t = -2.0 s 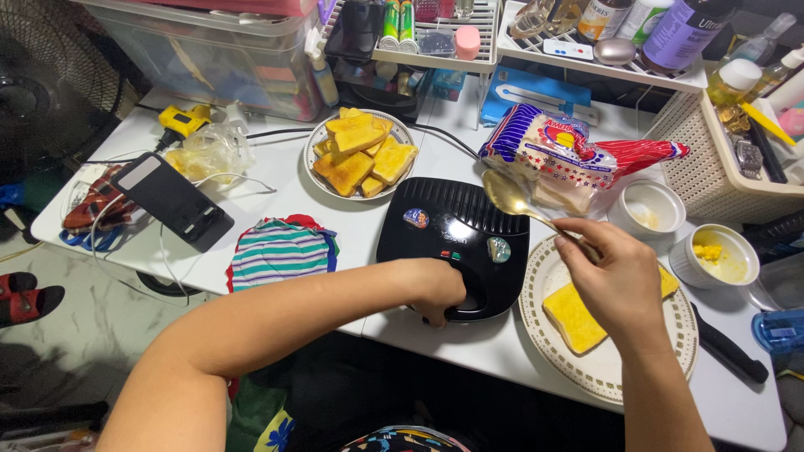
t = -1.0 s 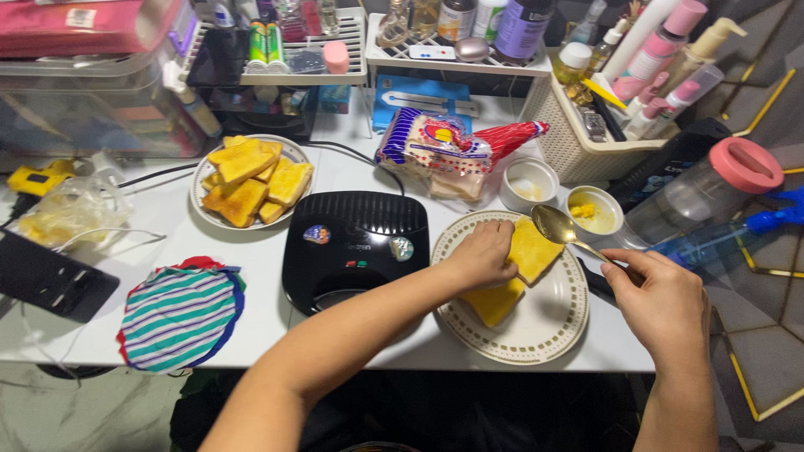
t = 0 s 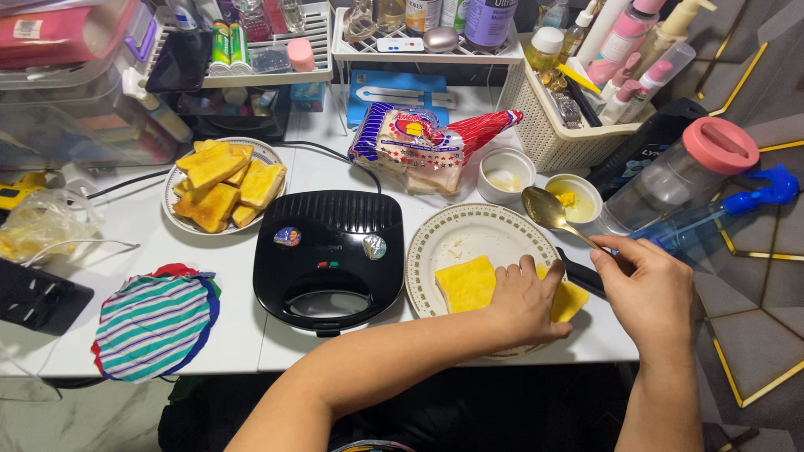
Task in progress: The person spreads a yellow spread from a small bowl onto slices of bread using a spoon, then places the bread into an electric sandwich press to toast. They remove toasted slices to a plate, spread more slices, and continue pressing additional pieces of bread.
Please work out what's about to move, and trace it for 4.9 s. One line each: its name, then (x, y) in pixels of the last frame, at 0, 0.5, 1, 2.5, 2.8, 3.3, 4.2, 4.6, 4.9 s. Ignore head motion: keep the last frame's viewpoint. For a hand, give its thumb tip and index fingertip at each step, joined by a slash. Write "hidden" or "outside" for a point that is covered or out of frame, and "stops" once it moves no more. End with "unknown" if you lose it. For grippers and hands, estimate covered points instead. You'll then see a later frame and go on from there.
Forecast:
gold metal spoon: (564, 225) (564, 224) (565, 228) (500, 229) (513, 219) (485, 219) (507, 223) (492, 262) (501, 261)
bread slice with yellow spread: (469, 285) (469, 285) (476, 291) (472, 308) stops
bread slice with yellow spread: (560, 295) (559, 303) (542, 321) stops
left hand: (565, 331)/(558, 262) (567, 329)/(560, 263) (491, 312)/(491, 245) (486, 285)/(475, 281) (494, 272)/(486, 273) (448, 218)/(476, 227) (449, 215)/(466, 218) (479, 259)/(459, 250) (481, 255)/(455, 253)
right hand: (595, 255)/(600, 237) (593, 254)/(599, 237) (595, 258)/(599, 240) (537, 261)/(522, 245) (538, 257)/(527, 235) (500, 258)/(492, 233) (514, 267)/(507, 235) (506, 303)/(497, 290) (511, 302)/(500, 290)

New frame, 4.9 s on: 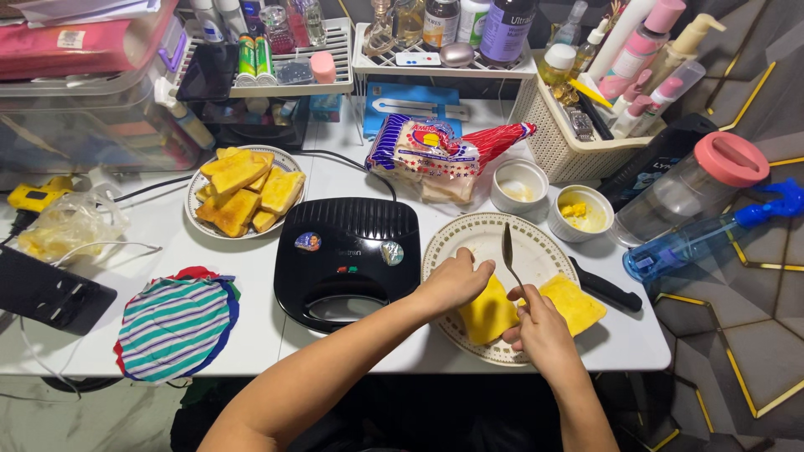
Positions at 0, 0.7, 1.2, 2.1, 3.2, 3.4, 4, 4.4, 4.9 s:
gold metal spoon: (511, 267) (546, 222) (486, 255) (478, 257) (483, 288) (474, 267) (513, 263) (534, 255) (524, 243)
bread slice with yellow spread: (487, 311) (474, 280) (439, 239) (472, 261) (460, 257) (467, 261) (469, 282) (489, 306) (486, 302)
left hand: (492, 261)/(466, 260) (450, 246)/(487, 259) (400, 218)/(451, 219) (437, 229)/(488, 242) (421, 232)/(469, 234) (427, 235)/(472, 234) (445, 246)/(476, 255) (476, 268)/(455, 267) (496, 280)/(492, 273)
right hand: (522, 307)/(511, 296) (534, 264)/(523, 251) (512, 288)/(510, 264) (517, 293)/(504, 265) (533, 311)/(511, 288) (507, 293)/(498, 274) (554, 290)/(541, 269) (558, 280)/(559, 260) (536, 270)/(549, 282)

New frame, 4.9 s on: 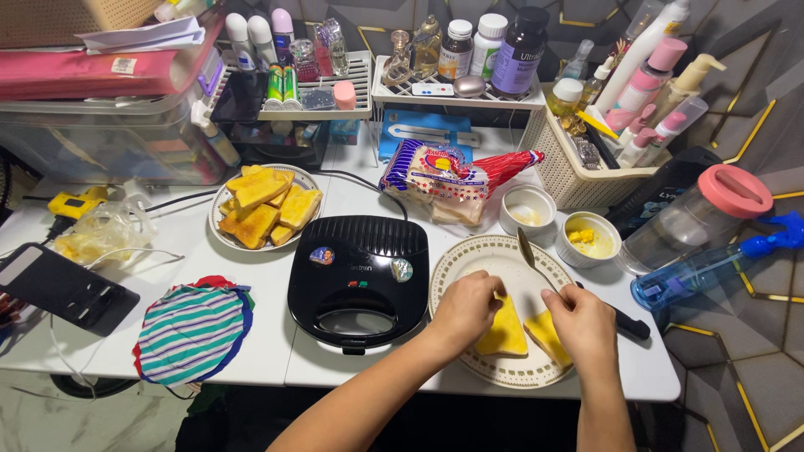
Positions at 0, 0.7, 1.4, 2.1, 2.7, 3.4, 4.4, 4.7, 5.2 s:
red and blue bread bag: (446, 177) (446, 177) (446, 177) (446, 173) (438, 167) (437, 170) (438, 174) (447, 169) (462, 184)
white bread slice: hidden hidden hidden hidden hidden hidden (560, 218) (533, 255) (499, 276)
left hand: (508, 303)/(504, 296) (507, 267)/(497, 269) (520, 274)/(507, 277) (479, 223)/(474, 220) (510, 147)/(504, 142) (505, 155)/(504, 146) (456, 192)/(446, 166) (462, 180)/(449, 169) (479, 245)/(498, 252)
right hand: (548, 295)/(561, 307) (550, 277)/(548, 270) (531, 247)/(534, 245) (525, 142)/(522, 147) (496, 168)/(490, 165) (493, 151)/(482, 151) (580, 213)/(582, 200) (547, 254)/(547, 243) (544, 245)/(538, 246)

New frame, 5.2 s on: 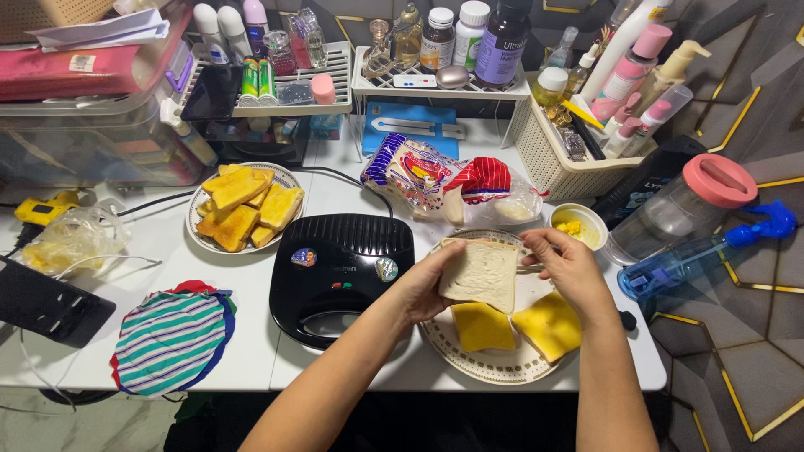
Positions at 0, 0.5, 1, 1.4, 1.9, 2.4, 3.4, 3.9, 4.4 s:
white bread slice: (481, 274) (476, 273) (479, 275) (484, 274) (481, 276) (480, 275) (487, 287) (487, 287) (493, 294)
left hand: (460, 244)/(480, 249) (447, 250)/(480, 251) (455, 294)/(474, 263) (459, 291)/(457, 263) (462, 293)/(466, 278) stops
right hand: (525, 242)/(520, 242) (477, 301)/(476, 291) (470, 304)/(469, 295) (476, 303)/(477, 291) (479, 302)/(478, 291) (477, 299)/(481, 296) (516, 286)/(511, 283) (520, 282)/(512, 277) (535, 270)/(532, 269)

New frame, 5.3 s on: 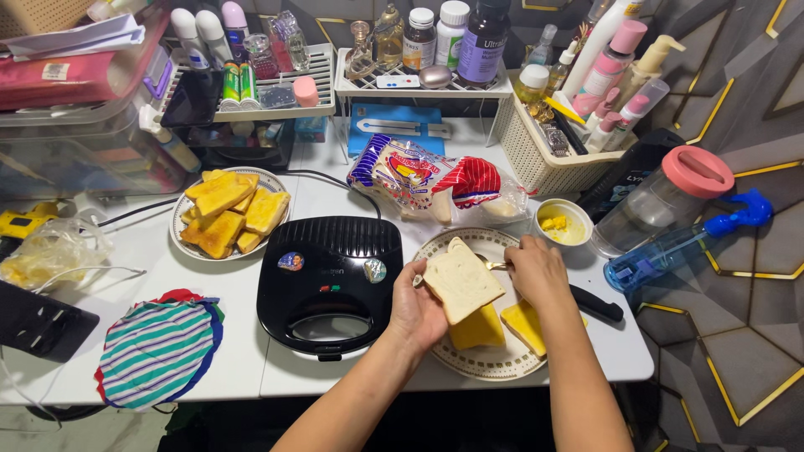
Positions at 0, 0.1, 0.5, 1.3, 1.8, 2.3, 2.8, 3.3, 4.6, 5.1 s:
gold metal spoon: (498, 265) (500, 267) (556, 217) (496, 192) (579, 224) (579, 224) (574, 231) (591, 223) (583, 236) (497, 285)
white bread slice: (461, 280) (463, 279) (424, 247) (432, 239) (460, 256) (460, 257) (460, 256) (472, 261) (472, 259) (467, 256)
left hand: (423, 263)/(454, 257) (427, 260)/(460, 255) (382, 232)/(416, 221) (397, 228)/(425, 213) (427, 240)/(460, 234) (426, 240)/(459, 233) (427, 240)/(460, 235) (437, 244)/(472, 238) (437, 242)/(475, 239) (424, 231)/(477, 232)
right hand: (511, 267)/(508, 262) (513, 265)/(510, 262) (565, 234)/(569, 230) (511, 186)/(510, 193) (597, 234)/(586, 225) (584, 236)/(578, 226) (580, 241)/(575, 235) (594, 237)/(595, 230) (593, 261)/(586, 248) (538, 310)/(513, 285)

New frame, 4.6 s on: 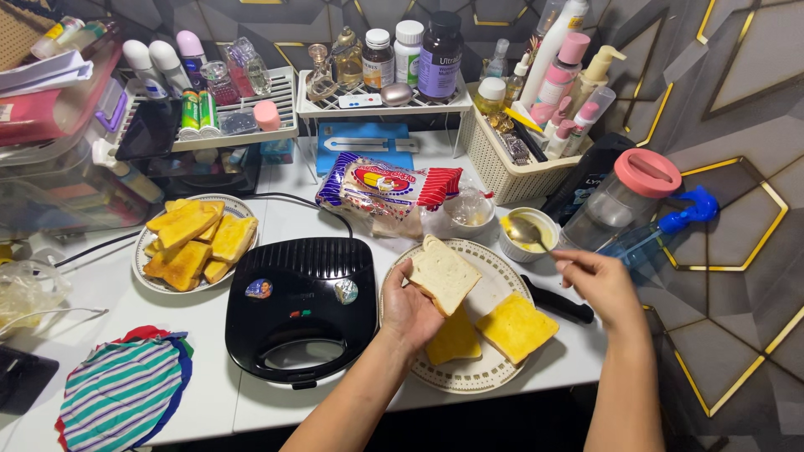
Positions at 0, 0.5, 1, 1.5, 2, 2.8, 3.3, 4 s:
gold metal spoon: (543, 245) (458, 301) (459, 299) (393, 293) (362, 310) (367, 310) (382, 320) (497, 254)
white bread slice: (443, 274) (436, 272) (428, 269) (370, 253) (322, 253) (323, 257) (346, 261) (360, 261)
left hand: (407, 259)/(445, 253) (392, 250)/(444, 247) (382, 249)/(438, 245) (322, 241)/(373, 223) (269, 245)/(321, 220) (270, 253)/(323, 227) (298, 251)/(350, 230) (310, 249)/(364, 231)
right hand: (561, 266)/(554, 253) (507, 321)/(481, 298) (497, 323)/(479, 300) (440, 307)/(416, 288) (414, 311)/(380, 305) (416, 318)/(384, 306) (430, 326)/(403, 315) (531, 278)/(522, 260)

